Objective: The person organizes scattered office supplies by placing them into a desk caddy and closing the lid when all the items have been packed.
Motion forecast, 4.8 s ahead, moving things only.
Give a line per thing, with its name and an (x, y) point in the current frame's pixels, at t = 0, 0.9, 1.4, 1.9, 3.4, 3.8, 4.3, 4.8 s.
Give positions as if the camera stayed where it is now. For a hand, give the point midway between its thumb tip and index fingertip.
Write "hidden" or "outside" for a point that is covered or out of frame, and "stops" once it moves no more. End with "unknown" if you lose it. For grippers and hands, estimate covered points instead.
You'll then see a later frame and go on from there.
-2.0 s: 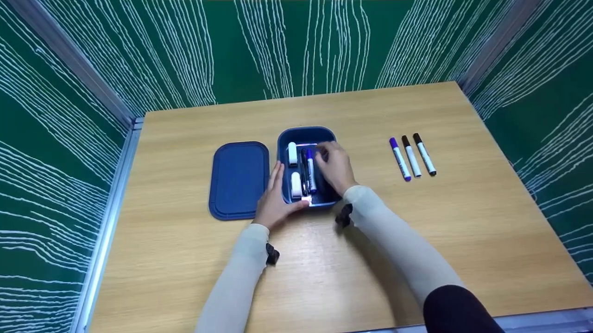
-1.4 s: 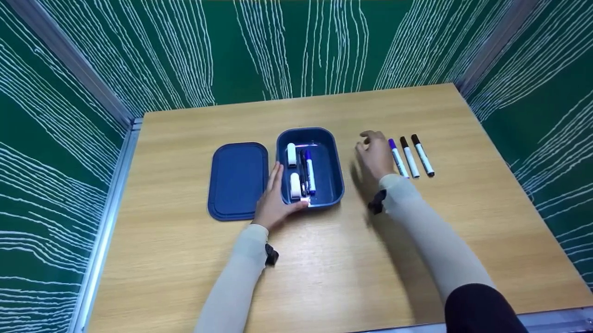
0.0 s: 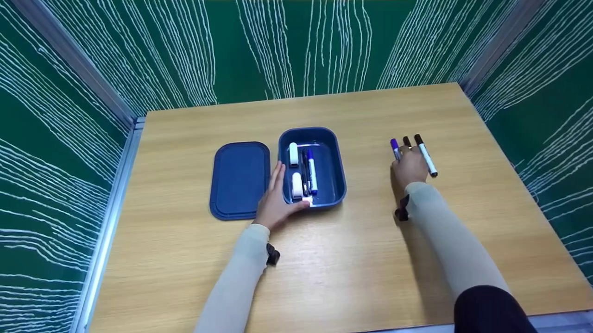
white marker with blue cap: (400, 160) (396, 161) (395, 161) (394, 161) (374, 158) (364, 157) (348, 158) (332, 159)
right hand: (410, 154) (407, 154) (405, 155) (404, 155) (383, 150) (374, 150) (358, 151) (342, 154)

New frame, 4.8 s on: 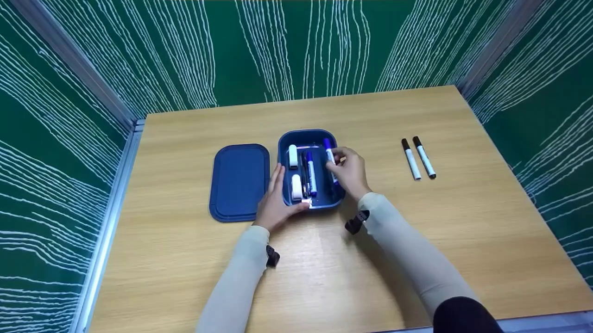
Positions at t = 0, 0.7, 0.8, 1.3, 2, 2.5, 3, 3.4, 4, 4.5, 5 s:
white marker with blue cap: (332, 161) (321, 164) (321, 165) (319, 167) (315, 169) stops
right hand: (341, 156) (330, 160) (330, 160) (329, 162) (327, 167) (326, 167) (326, 167) (326, 166) (326, 166) (325, 164) (336, 148)

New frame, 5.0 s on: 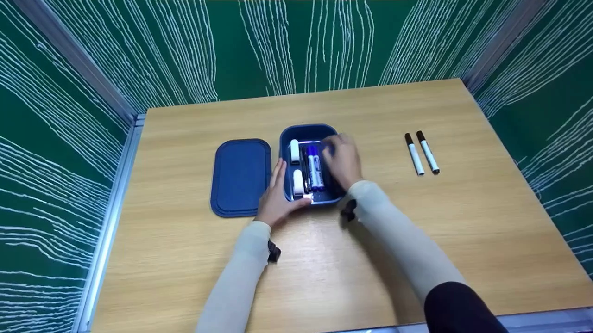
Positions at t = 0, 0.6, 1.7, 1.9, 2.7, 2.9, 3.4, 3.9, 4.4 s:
right hand: (339, 143) (416, 139) (422, 150) (422, 150) (422, 150) (422, 151) (422, 150) (417, 148) (413, 146)

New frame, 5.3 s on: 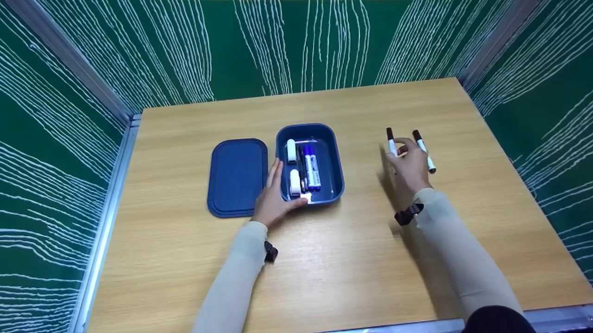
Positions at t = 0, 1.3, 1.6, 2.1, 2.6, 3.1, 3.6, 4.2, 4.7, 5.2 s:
white marker with black cap: (394, 150) (366, 148) (359, 148) (345, 151) (332, 158) (325, 161) (320, 165) stops
right hand: (402, 145) (376, 144) (369, 144) (355, 147) (342, 153) (334, 157) (332, 164) stops

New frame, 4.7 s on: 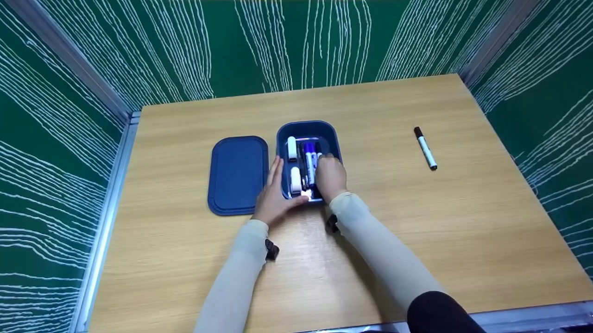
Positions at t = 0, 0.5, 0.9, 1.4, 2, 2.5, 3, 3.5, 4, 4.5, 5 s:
right hand: (333, 163) (333, 164) (328, 161) (345, 143) (419, 134) (437, 149) (437, 149) (438, 149) (437, 149) (436, 151) (430, 151)

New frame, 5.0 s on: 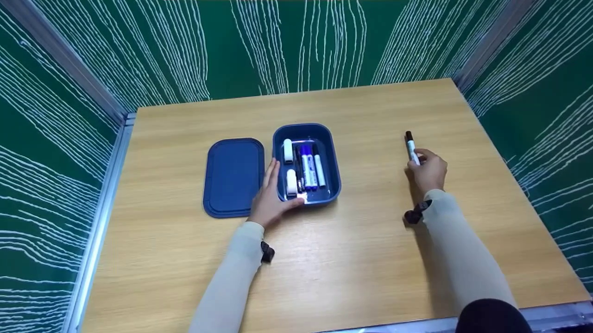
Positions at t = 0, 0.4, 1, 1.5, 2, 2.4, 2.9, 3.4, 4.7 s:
white marker with black cap: (413, 154) (409, 151) (405, 150) (400, 148) (389, 148) (379, 147) (368, 145) (361, 146) (334, 154)
right hand: (424, 154) (419, 151) (414, 150) (410, 148) (400, 148) (388, 148) (379, 147) (370, 147) (344, 155)

